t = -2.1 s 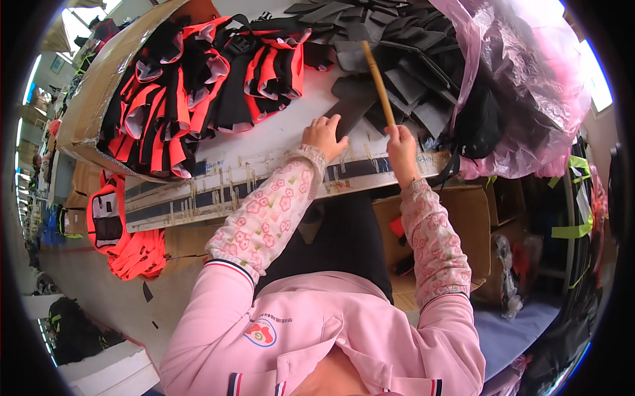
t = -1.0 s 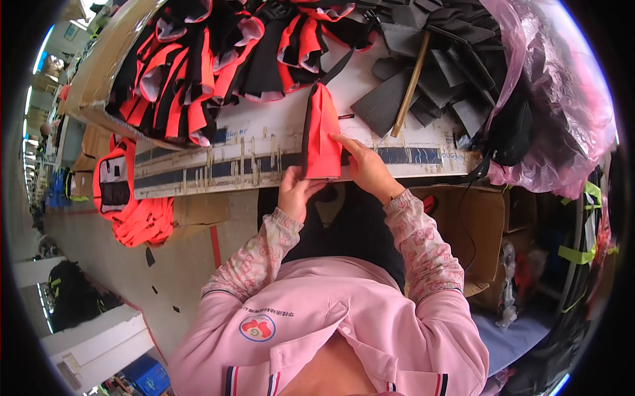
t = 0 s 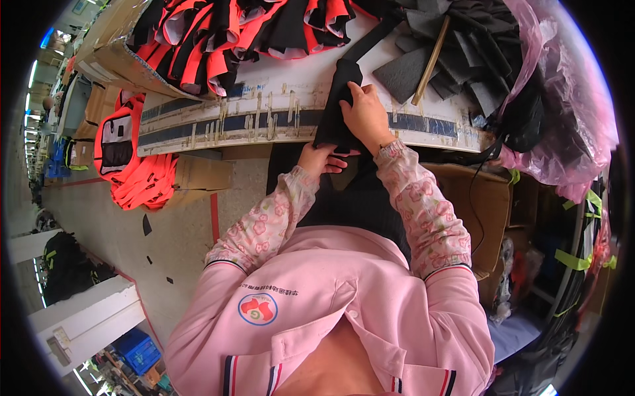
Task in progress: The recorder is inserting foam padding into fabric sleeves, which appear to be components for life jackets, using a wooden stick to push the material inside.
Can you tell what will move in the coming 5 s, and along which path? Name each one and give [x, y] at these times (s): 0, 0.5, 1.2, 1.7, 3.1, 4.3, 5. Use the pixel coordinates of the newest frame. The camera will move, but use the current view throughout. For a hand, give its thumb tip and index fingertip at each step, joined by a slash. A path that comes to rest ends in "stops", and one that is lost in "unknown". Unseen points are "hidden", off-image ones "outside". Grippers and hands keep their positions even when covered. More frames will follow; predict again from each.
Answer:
wooden stick: [432, 59] [432, 59] [432, 59] [432, 59] [424, 72] hidden [376, 165]
orange and black fabric sleeve: [339, 107] [341, 106] [344, 105] [346, 105] [347, 111] [342, 116] [360, 116]
left hand: [333, 144]/[338, 147] [337, 148]/[345, 145] [343, 139]/[356, 142] [345, 140]/[358, 142] [348, 145]/[359, 140] [357, 151]/[365, 160] [362, 150]/[370, 153]
right hand: [344, 104]/[353, 84] [360, 153]/[349, 108] [364, 151]/[351, 110] [362, 152]/[354, 111] [423, 116]/[423, 115] [360, 165]/[360, 176] [375, 179]/[369, 187]

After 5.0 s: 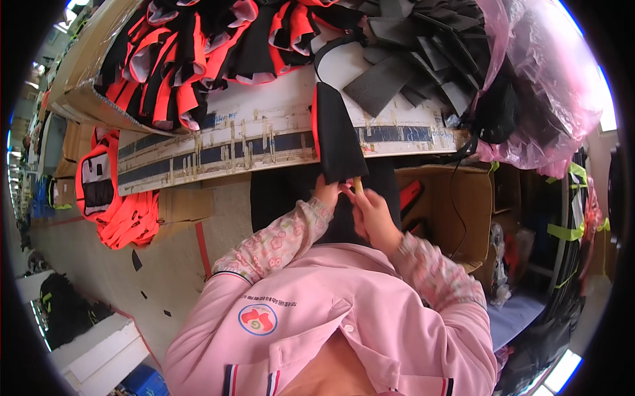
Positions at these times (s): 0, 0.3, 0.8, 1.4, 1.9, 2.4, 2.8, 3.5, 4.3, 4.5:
wooden stick: [358, 185] [352, 181] [406, 157] [412, 124] stops
orange and black fabric sleeve: [336, 134] [332, 132] [309, 120] [329, 129] [327, 106] [353, 123] [349, 131] [327, 130] [343, 118] [337, 117]
gray foam pad: [379, 84] [379, 84] [379, 84] [384, 74] [396, 125] [344, 165] hidden hidden hidden hidden
left hand: [341, 167]/[350, 169] [340, 168]/[347, 169] [317, 156]/[325, 160] [332, 168]/[341, 169] [335, 140]/[347, 141] [363, 161]/[369, 150] [350, 181]/[350, 168] [325, 176]/[324, 164] [341, 161]/[350, 156] [346, 178]/[343, 164]
right hand: [358, 196]/[353, 204] [350, 188]/[348, 194] [406, 199]/[402, 208] [365, 100]/[379, 76] [454, 156]/[440, 117] [363, 168]/[361, 155] [349, 186]/[349, 185] [338, 169]/[342, 168] [336, 170]/[328, 141] [338, 173]/[329, 151]

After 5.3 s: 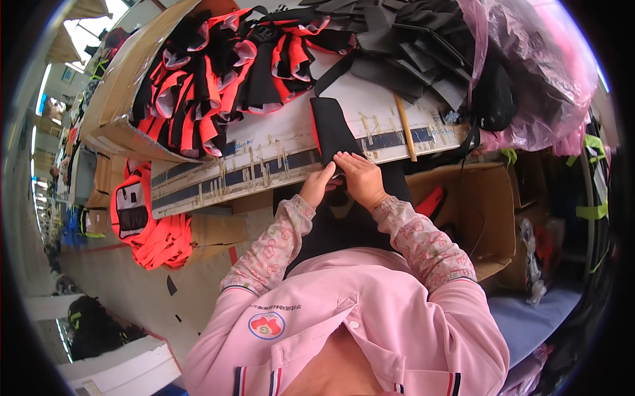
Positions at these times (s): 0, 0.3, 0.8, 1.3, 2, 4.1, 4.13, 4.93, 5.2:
orange and black fabric sleeve: [334, 133] [347, 120] [354, 145] [389, 142] hidden [330, 149] [330, 150] [331, 139] [333, 138]
left hand: [327, 163]/[342, 169] [286, 126]/[324, 115] [306, 127]/[331, 104] [283, 134]/[345, 124] [303, 71]/[288, 67] [338, 175]/[349, 174] [336, 175]/[348, 175] [334, 170]/[343, 169] [337, 169]/[348, 170]
right hand: [346, 171]/[340, 156] [405, 128]/[391, 118] [385, 163]/[379, 146] [434, 148]/[426, 136] [431, 168]/[427, 151] [318, 154]/[326, 119] [316, 154]/[324, 119] [355, 176]/[336, 147] [357, 177]/[338, 151]

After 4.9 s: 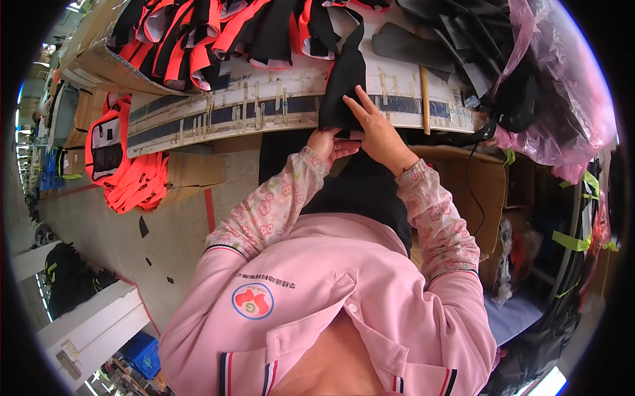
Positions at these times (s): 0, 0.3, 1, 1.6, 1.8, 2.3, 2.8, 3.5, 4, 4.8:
wooden stick: [426, 93] [426, 93] [426, 93] [426, 93] [426, 93] [426, 93] [426, 93] [425, 93] [426, 99] [397, 195]
orange and black fabric sleeve: [343, 89] [346, 88] [346, 92] [339, 92] [339, 96] [344, 99] [341, 96] [355, 95] stops
left hand: [339, 122]/[348, 124] [342, 122]/[353, 125] [349, 128]/[353, 123] [348, 140]/[351, 131] [348, 139]/[356, 135] [352, 135]/[359, 129] [348, 132]/[358, 128] [360, 128]/[372, 128] [362, 129]/[371, 128] [362, 132]/[373, 135]

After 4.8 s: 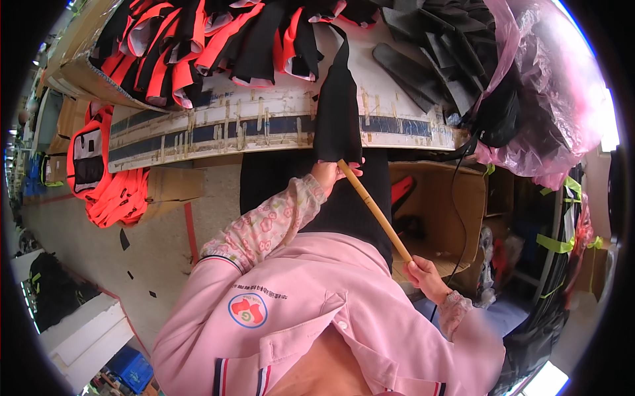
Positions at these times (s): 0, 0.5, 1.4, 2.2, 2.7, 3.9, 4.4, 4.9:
wooden stick: [377, 213] [365, 199] [364, 184] [373, 168] [393, 107] [388, 112] stops
orange and black fabric sleeve: [337, 117] [341, 121] [344, 113] [321, 79] [329, 99] [346, 82] [357, 112] [341, 110]
orange and black fabric sleeve insert, gray foam pad: [407, 71] [407, 71] [407, 71] [407, 71] [407, 71] [404, 169] [348, 162] hidden
left hand: [342, 151]/[353, 154] [342, 156]/[353, 160] [348, 149]/[359, 152] [326, 114]/[335, 116] [331, 130]/[341, 135] [359, 119]/[372, 123] [364, 162]/[361, 145] [345, 167]/[342, 155]
right hand: [410, 261]/[406, 272] [382, 234]/[378, 247] [364, 221]/[357, 235] [391, 219]/[386, 230] [413, 157]/[411, 172] [446, 207]/[446, 190] [363, 166]/[360, 149] [336, 158]/[337, 159]

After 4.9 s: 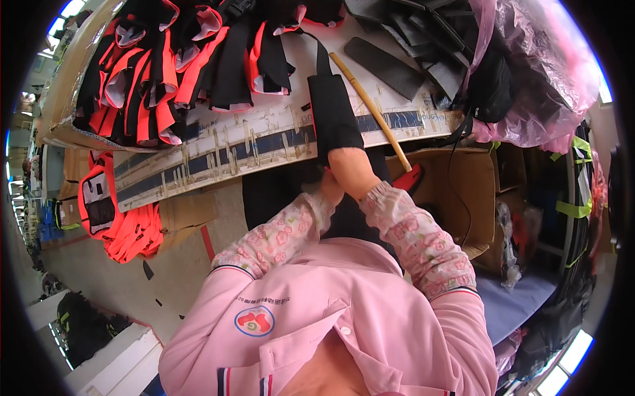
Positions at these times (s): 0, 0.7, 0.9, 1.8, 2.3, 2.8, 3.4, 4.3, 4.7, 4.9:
orange and black fabric sleeve: [334, 116] [340, 118] [339, 116] [334, 115] [327, 122] [323, 137] [334, 123] [402, 121] [516, 194] [504, 215]
left hand: [348, 172]/[344, 160] [345, 167]/[341, 151] [347, 168]/[343, 152] [332, 158]/[336, 157] [324, 159]/[333, 167] [332, 171]/[334, 177] [336, 159]/[345, 175] [288, 120]/[360, 127] [309, 145]/[312, 150] [287, 96]/[282, 98]
right hand: [335, 166]/[337, 166] [329, 166]/[331, 163] [330, 166]/[331, 164] [335, 174]/[328, 151] [330, 163]/[327, 147] [295, 115]/[318, 81] [362, 163]/[356, 145] [457, 134]/[449, 120] [565, 170]/[561, 154] [535, 194]/[534, 187]

